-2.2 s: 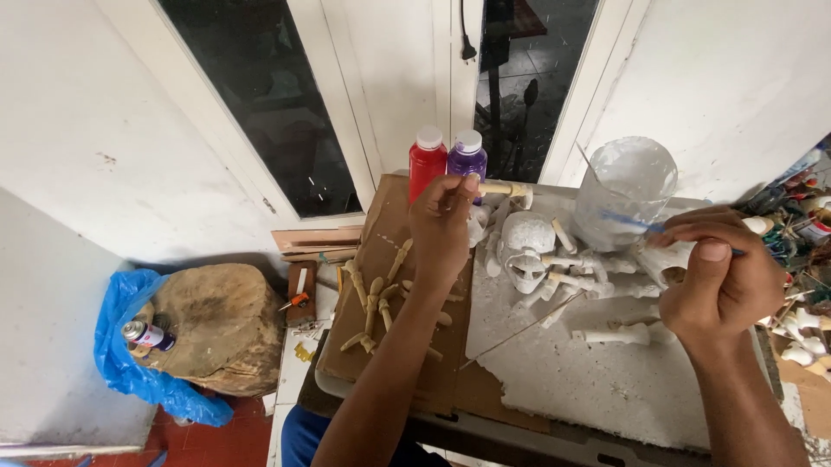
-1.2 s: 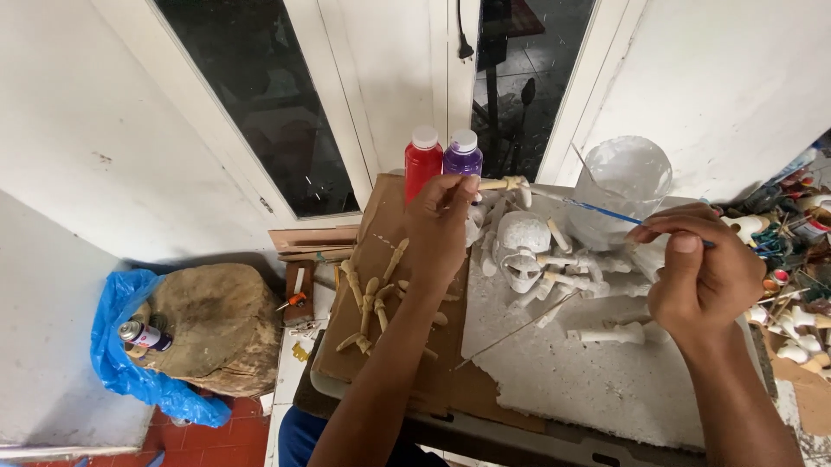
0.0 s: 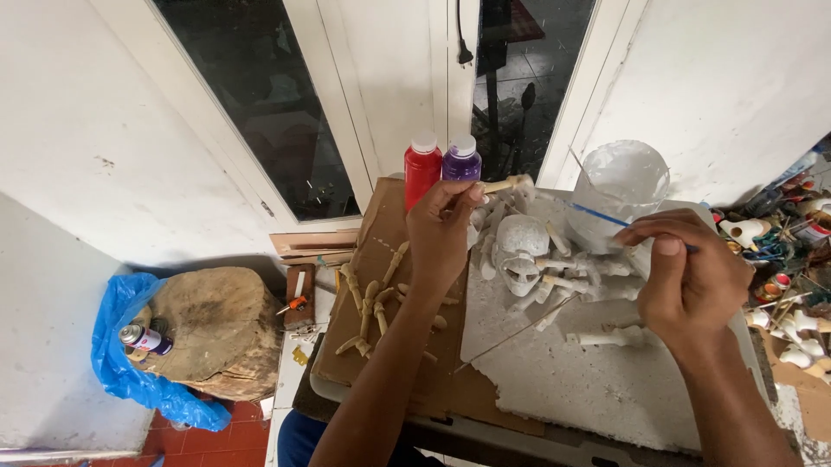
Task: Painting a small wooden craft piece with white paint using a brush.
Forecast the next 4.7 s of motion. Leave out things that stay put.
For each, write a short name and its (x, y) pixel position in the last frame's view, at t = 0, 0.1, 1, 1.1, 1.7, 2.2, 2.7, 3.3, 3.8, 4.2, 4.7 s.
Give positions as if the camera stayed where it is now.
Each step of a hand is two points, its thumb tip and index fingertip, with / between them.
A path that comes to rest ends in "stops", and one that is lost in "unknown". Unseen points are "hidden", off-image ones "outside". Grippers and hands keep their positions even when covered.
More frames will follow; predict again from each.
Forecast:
blue-handled paintbrush: (610, 219) (612, 220) (626, 223) (633, 208) (635, 208) (635, 213) (636, 215) (629, 214) (630, 212) (607, 220) (697, 190)
right hand: (670, 234)/(645, 234) (678, 234)/(653, 230) (690, 234)/(664, 228) (687, 233)/(659, 223) (701, 233)/(675, 225) (698, 232)/(675, 224) (704, 232)/(684, 224) (693, 229)/(666, 223) (687, 229)/(663, 222) (661, 235)/(637, 237) (767, 197)/(745, 198)

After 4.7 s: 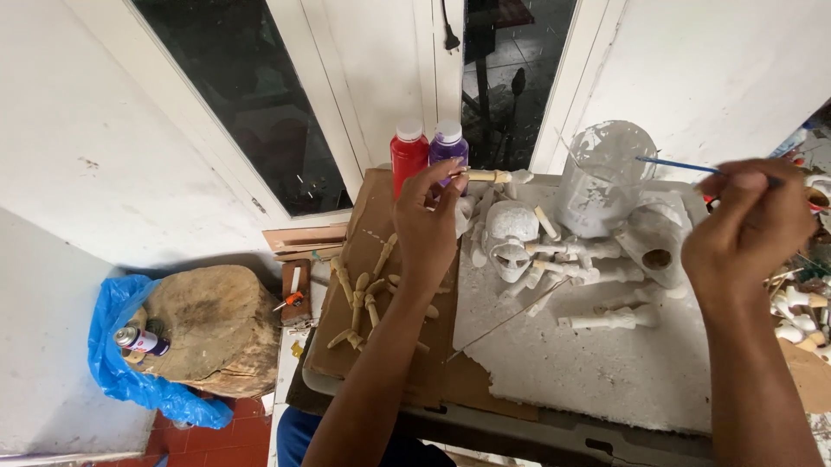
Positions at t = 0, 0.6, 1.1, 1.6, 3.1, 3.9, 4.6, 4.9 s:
blue-handled paintbrush: (684, 166) (662, 169) (666, 169) (652, 169) (653, 197) (625, 199) (621, 195) (626, 192)
left hand: (462, 179)/(458, 163) (473, 180)/(473, 171) stops
right hand: (754, 171)/(733, 172) (712, 161)/(696, 165) (714, 159)/(700, 167) (676, 163)/(669, 159) (749, 196)/(710, 202) (695, 202)/(667, 198) (686, 195)/(660, 195) (693, 195)/(663, 194)

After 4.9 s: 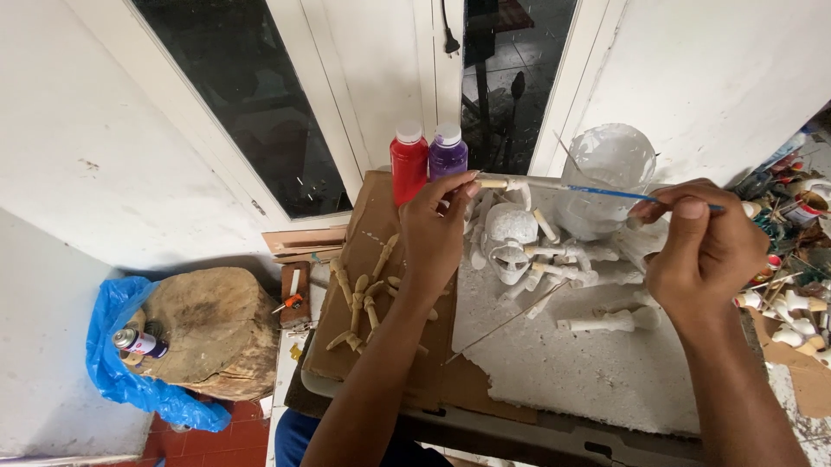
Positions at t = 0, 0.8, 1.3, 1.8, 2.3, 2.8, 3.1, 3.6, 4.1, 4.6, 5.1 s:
blue-handled paintbrush: (623, 195) (613, 200) (620, 200) (607, 203) (619, 201) (606, 206) (609, 200) (602, 204) (614, 196) (695, 166) (662, 176)
left hand: (474, 186)/(475, 171) (476, 185)/(475, 173) (476, 184)/(474, 178) (477, 184)/(475, 182) (476, 182)/(474, 186) (473, 182)/(471, 188) (476, 184)/(473, 190) (475, 182)/(471, 193) (473, 180)/(469, 189) (473, 179)/(471, 188) (473, 182)/(471, 175)
right hand: (690, 198)/(660, 197) (676, 206)/(650, 206) (679, 210)/(653, 206) (668, 208)/(642, 208) (674, 208)/(651, 207) (663, 209)/(640, 208) (664, 213)/(639, 201) (656, 208)/(631, 206) (672, 206)/(643, 205) (758, 167)/(736, 167) (699, 164)/(685, 165)

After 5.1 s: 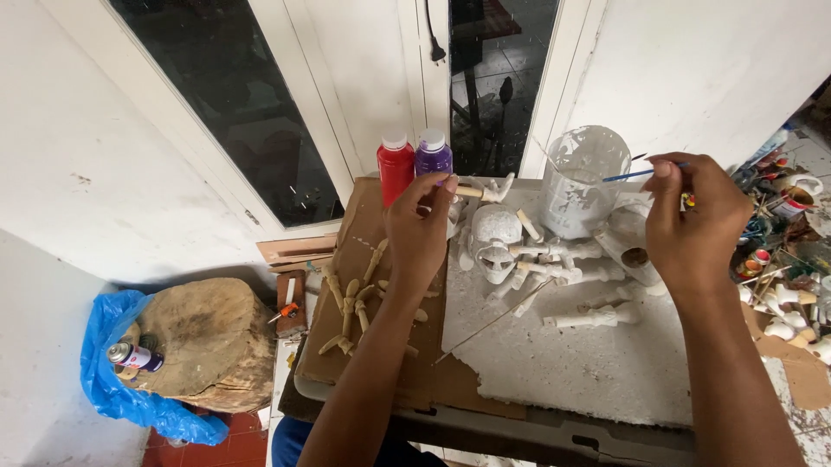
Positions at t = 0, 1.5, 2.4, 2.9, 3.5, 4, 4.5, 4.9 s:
blue-handled paintbrush: (632, 174) (623, 170) (674, 168) (679, 172) (598, 196) (585, 194) (602, 190) (600, 193)
right hand: (665, 162)/(653, 163) (655, 164)/(644, 164) (712, 159)/(700, 163) (768, 173)/(742, 178) (663, 192)/(646, 194) (648, 194)/(630, 197) (666, 190)/(644, 190) (668, 195)/(649, 194)

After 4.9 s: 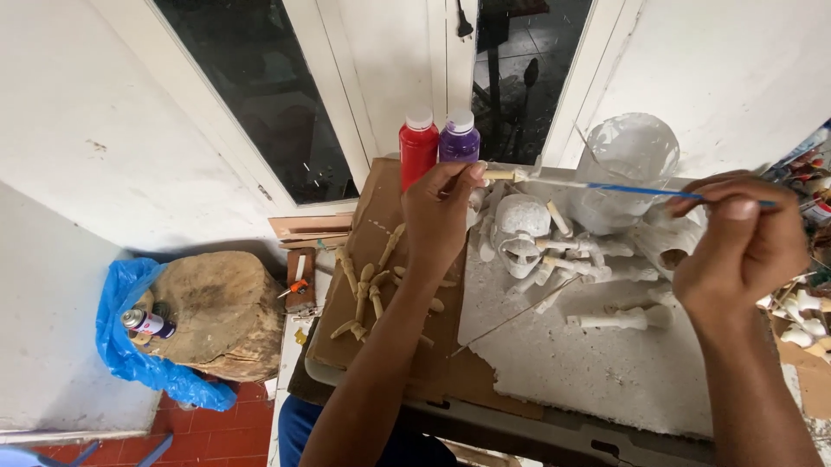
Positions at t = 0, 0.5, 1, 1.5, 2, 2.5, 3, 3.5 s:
blue-handled paintbrush: (653, 191) (658, 187) (638, 196) (642, 194) (647, 193) (635, 203) (642, 196) (644, 196)
right hand: (738, 198)/(711, 195) (739, 199)/(713, 195) (724, 199)/(696, 199) (720, 201)/(694, 199) (720, 204)/(694, 201) (715, 206)/(687, 206) (715, 206)/(693, 202) (727, 205)/(701, 201)

